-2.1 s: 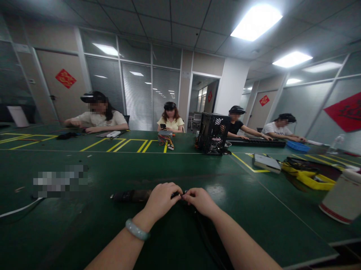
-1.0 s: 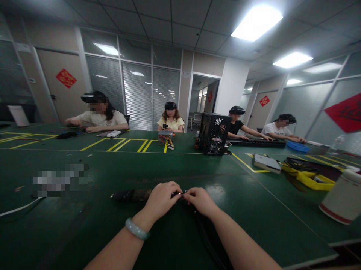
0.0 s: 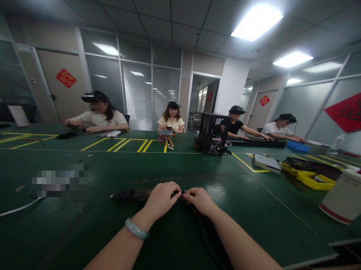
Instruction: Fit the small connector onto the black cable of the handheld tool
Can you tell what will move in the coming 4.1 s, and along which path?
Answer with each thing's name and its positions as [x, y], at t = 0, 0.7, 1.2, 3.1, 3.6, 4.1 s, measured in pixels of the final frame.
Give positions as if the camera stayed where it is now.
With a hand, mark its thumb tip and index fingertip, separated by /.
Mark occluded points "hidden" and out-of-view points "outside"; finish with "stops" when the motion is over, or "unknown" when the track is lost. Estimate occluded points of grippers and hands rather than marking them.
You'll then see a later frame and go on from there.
black electric screwdriver with cable: [145, 196] [145, 195] [145, 196] hidden hidden [271, 188]
left hand: [181, 194]/[181, 194] [181, 195]/[181, 193] [179, 196]/[180, 195] [181, 206]/[182, 195] stops

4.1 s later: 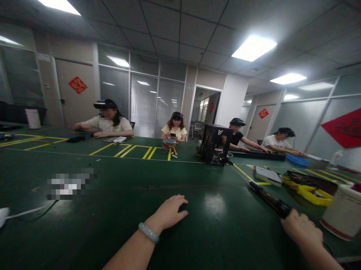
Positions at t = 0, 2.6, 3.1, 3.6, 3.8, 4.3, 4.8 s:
black electric screwdriver with cable: [272, 201] [197, 226] [199, 229] [193, 219] [172, 202] [157, 192] [156, 194]
left hand: [188, 214]/[188, 203] [208, 247]/[210, 221] [206, 251]/[208, 224] [200, 238]/[199, 216] [178, 213]/[178, 199] [165, 196]/[161, 189] [179, 198]/[177, 188]

